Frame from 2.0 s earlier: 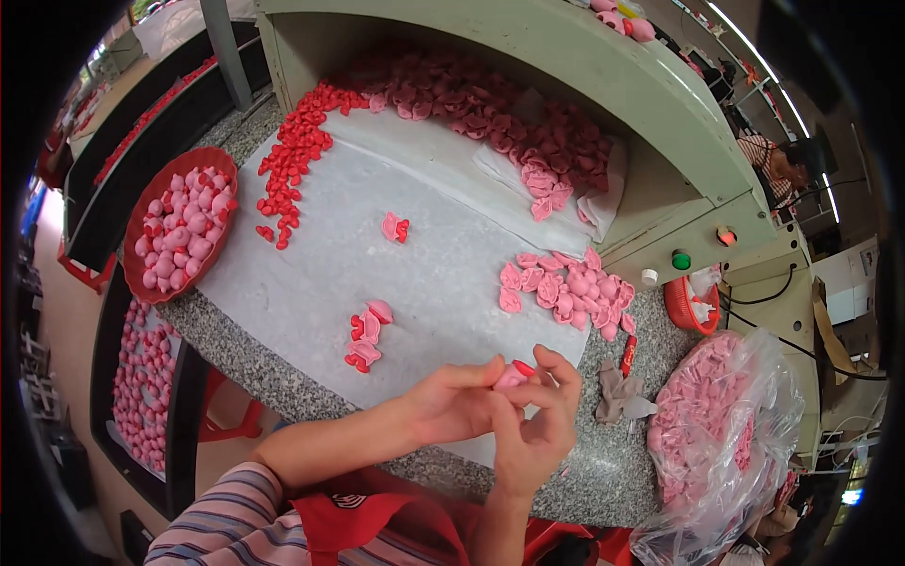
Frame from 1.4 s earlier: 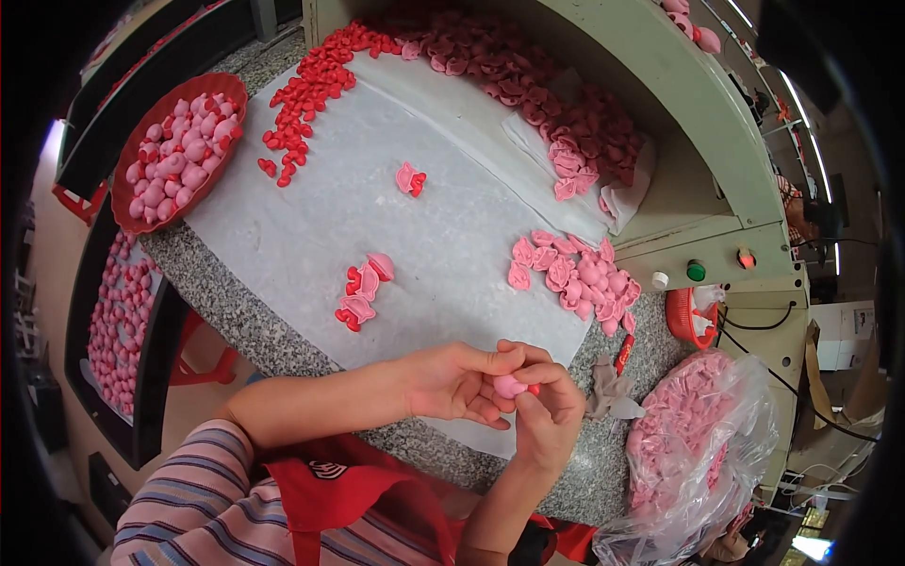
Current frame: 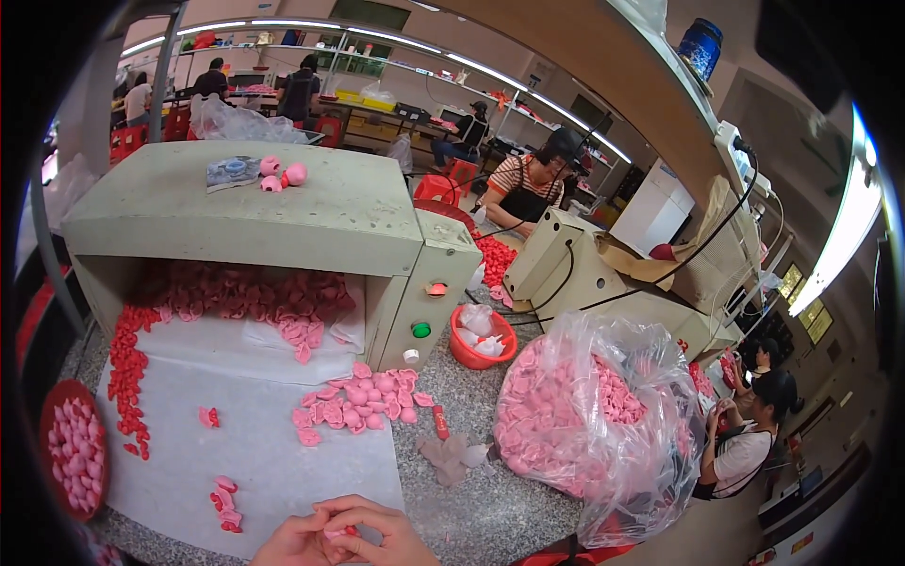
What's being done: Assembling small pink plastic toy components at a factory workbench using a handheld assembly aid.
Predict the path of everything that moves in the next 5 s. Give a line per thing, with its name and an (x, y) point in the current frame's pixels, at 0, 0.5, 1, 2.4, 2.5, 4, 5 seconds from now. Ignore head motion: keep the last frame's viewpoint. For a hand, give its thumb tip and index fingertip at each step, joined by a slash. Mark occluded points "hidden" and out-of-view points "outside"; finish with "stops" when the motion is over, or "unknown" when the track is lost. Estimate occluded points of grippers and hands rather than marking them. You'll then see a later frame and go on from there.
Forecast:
pink toy body with red feet: (338, 532) (332, 530) (326, 529) (331, 510) (334, 510) hidden hidden
pink toy shell with red feet: (209, 417) (209, 417) (209, 417) (209, 417) (209, 417) (217, 415) (345, 491)
left hand: (317, 504)/(340, 527) (315, 506)/(338, 521) (311, 527)/(330, 523) (335, 525)/(324, 497) (334, 525)/(323, 497) (207, 407)/(205, 407) (323, 484)/(341, 479)

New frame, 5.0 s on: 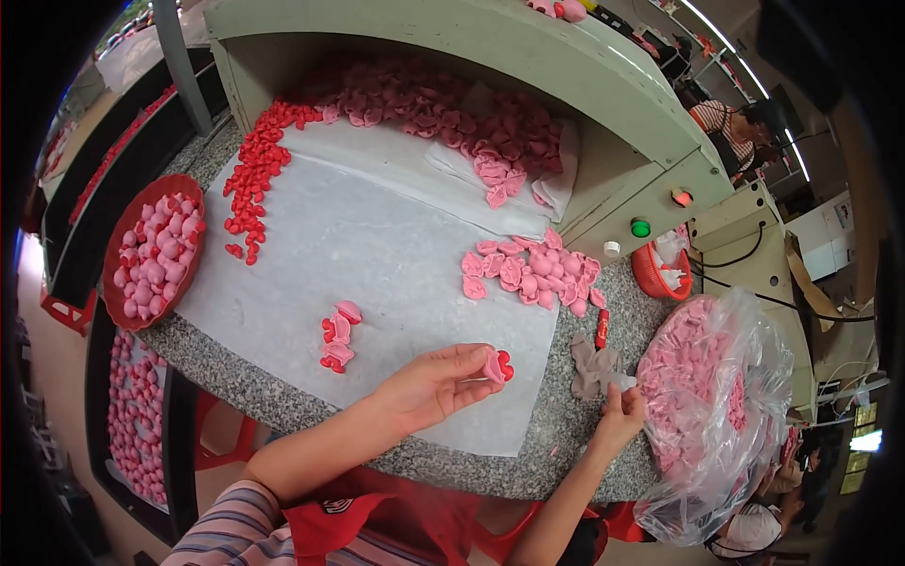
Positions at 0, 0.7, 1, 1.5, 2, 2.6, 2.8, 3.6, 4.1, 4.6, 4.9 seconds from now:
pink toy shell with red feet: (498, 366) (501, 403) (491, 401) (512, 396) (511, 390) (475, 378) (469, 383) (473, 384) (478, 390) stops
translucent glue squeeze bottle: (622, 385) (617, 386) (617, 386) (617, 386) (607, 381) (563, 428) (521, 467) (498, 465) stops
left hand: (476, 349)/(494, 350) (483, 384)/(501, 384) (480, 388)/(498, 379) (478, 379)/(489, 368) (454, 359)/(477, 345) (450, 353)/(484, 354) (446, 356)/(480, 357) (448, 359)/(480, 360) (452, 364)/(484, 366) stops
right hand: (615, 385)/(624, 381) (491, 412)/(511, 394) (488, 406)/(502, 389) (502, 396)/(510, 382) (585, 386)/(621, 381) (558, 432)/(571, 410) (502, 476)/(536, 443) (478, 461)/(500, 439) (481, 464)/(502, 442) stops

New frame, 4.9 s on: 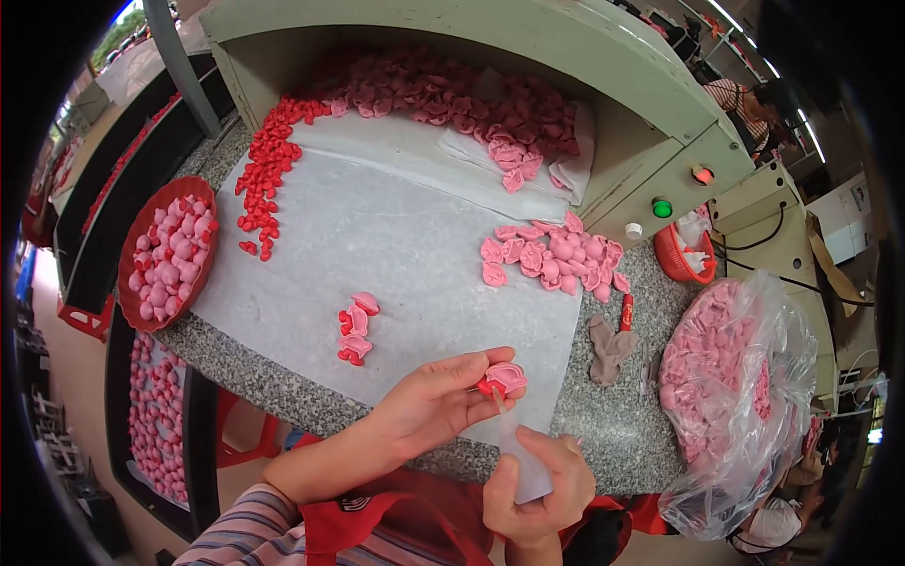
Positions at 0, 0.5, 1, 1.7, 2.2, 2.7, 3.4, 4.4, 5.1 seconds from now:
pink toy shell with red feet: (503, 379) (503, 380) (500, 381) (494, 377) (488, 369) stops
translucent glue squeeze bottle: (526, 461) (525, 460) (536, 458) (551, 458) (555, 454) (550, 451) (544, 453) (533, 456) (521, 461)
left hand: (478, 354)/(511, 356) (478, 355)/(511, 357) (474, 356)/(505, 355) (467, 354)/(497, 347) (461, 346)/(492, 341) stops
right hand: (508, 458)/(527, 435) (509, 458)/(528, 435) (518, 450)/(539, 427) (530, 447)/(555, 427) (537, 448)/(559, 425) (531, 445)/(554, 424) (525, 446)/(548, 425) (517, 448)/(536, 426) (503, 452)/(524, 430)

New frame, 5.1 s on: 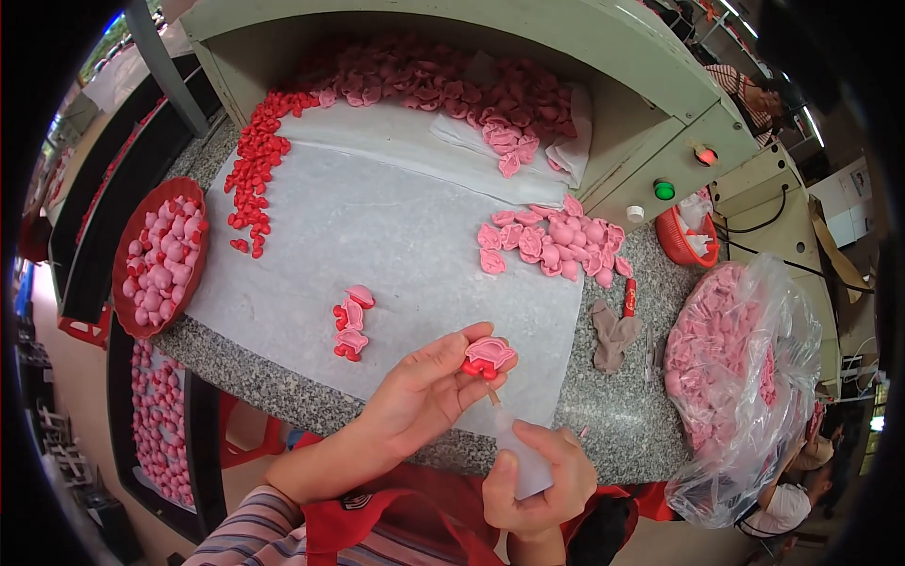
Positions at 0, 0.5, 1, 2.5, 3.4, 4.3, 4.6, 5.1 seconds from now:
pink toy shell with red feet: (488, 357) (488, 358) hidden (493, 364) (465, 349) (464, 353) (478, 365) (491, 383)
plain pink half shell: hidden hidden hidden hidden hidden (512, 350) (538, 363) (503, 392)
translucent glue squeeze bottle: (525, 458) (525, 458) (525, 458) (518, 458) (643, 377) stops
right hand: (506, 448)/(526, 425) (506, 449)/(526, 424) (507, 448)/(526, 423) (500, 449)/(520, 423) (563, 342)/(582, 322) (515, 358)/(517, 340) (532, 377)/(551, 354) (500, 405)/(514, 385)

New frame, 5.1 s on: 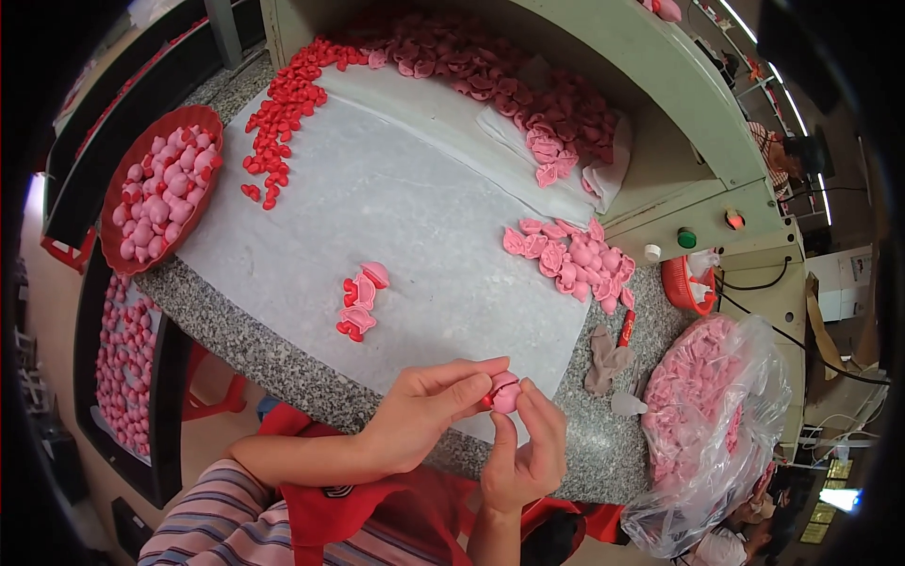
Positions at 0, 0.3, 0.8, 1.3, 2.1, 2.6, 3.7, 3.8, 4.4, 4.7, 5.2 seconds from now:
pink toy shell with red feet: (498, 388) (501, 390) (509, 399) (503, 414) (503, 425) (501, 429) (492, 414) (492, 414) (491, 415) (489, 416) (494, 401)
plain pink half shell: (508, 399) (510, 401) (516, 409) (513, 423) (508, 430) (504, 432) hidden hidden hidden hidden hidden
left hand: (476, 377)/(498, 361) (481, 383)/(505, 367) (488, 406)/(511, 378) (494, 441)/(515, 394) (490, 438)/(514, 405) (486, 430)/(516, 405) (493, 438)/(513, 394) (494, 438)/(514, 397) (498, 433)/(509, 401) (496, 434)/(509, 403) (485, 409)/(502, 381)
right hand: (501, 411)/(522, 394) (503, 412)/(522, 399) (506, 417)/(524, 410) (506, 430)/(513, 429) (492, 444)/(517, 437) (486, 448)/(519, 413) (514, 431)/(516, 402) (514, 431)/(515, 403) (513, 425)/(512, 406) (509, 422)/(512, 398) (501, 412)/(512, 380)

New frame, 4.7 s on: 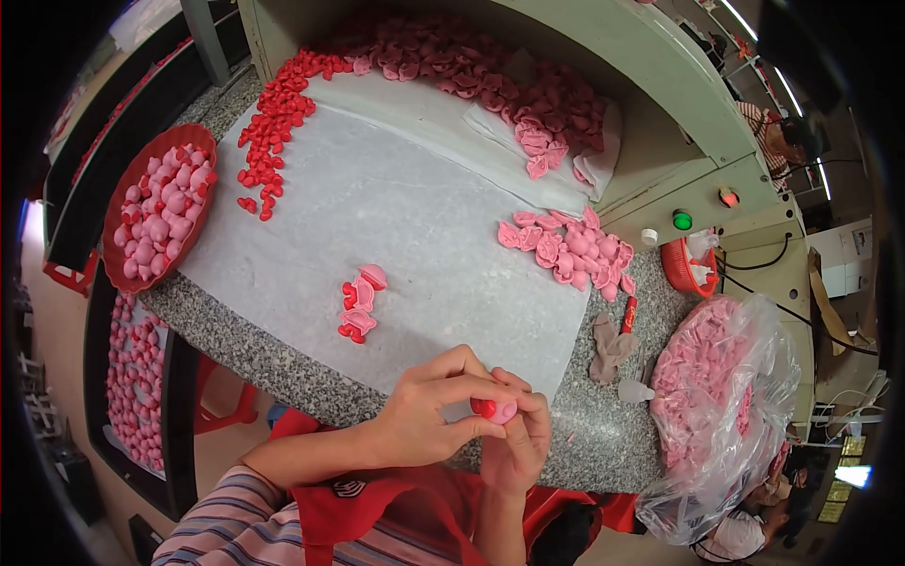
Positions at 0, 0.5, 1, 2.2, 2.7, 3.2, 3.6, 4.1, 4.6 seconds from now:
pink toy shell with red feet: (492, 409) (497, 395) (508, 406) (493, 416) (490, 418) (487, 425) (483, 384) (478, 377) (483, 377)
grey-brown wiping cloth: (609, 350) (609, 350) (609, 350) (609, 350) (609, 350) (609, 350) (609, 350) (607, 344) (509, 362)
left hand: (499, 427)/(510, 395) (488, 403)/(503, 374) (506, 428)/(525, 391) (481, 428)/(504, 401) (477, 428)/(501, 404) (480, 435)/(496, 419) (463, 389)/(500, 371) (475, 388)/(489, 374) (482, 396)/(495, 366)
right hand: (512, 415)/(514, 390) (505, 405)/(514, 373) (526, 416)/(525, 393) (442, 404)/(483, 360) (439, 404)/(480, 363) (434, 406)/(487, 364) (459, 428)/(524, 368) (598, 360)/(609, 356) (492, 391)/(506, 384)

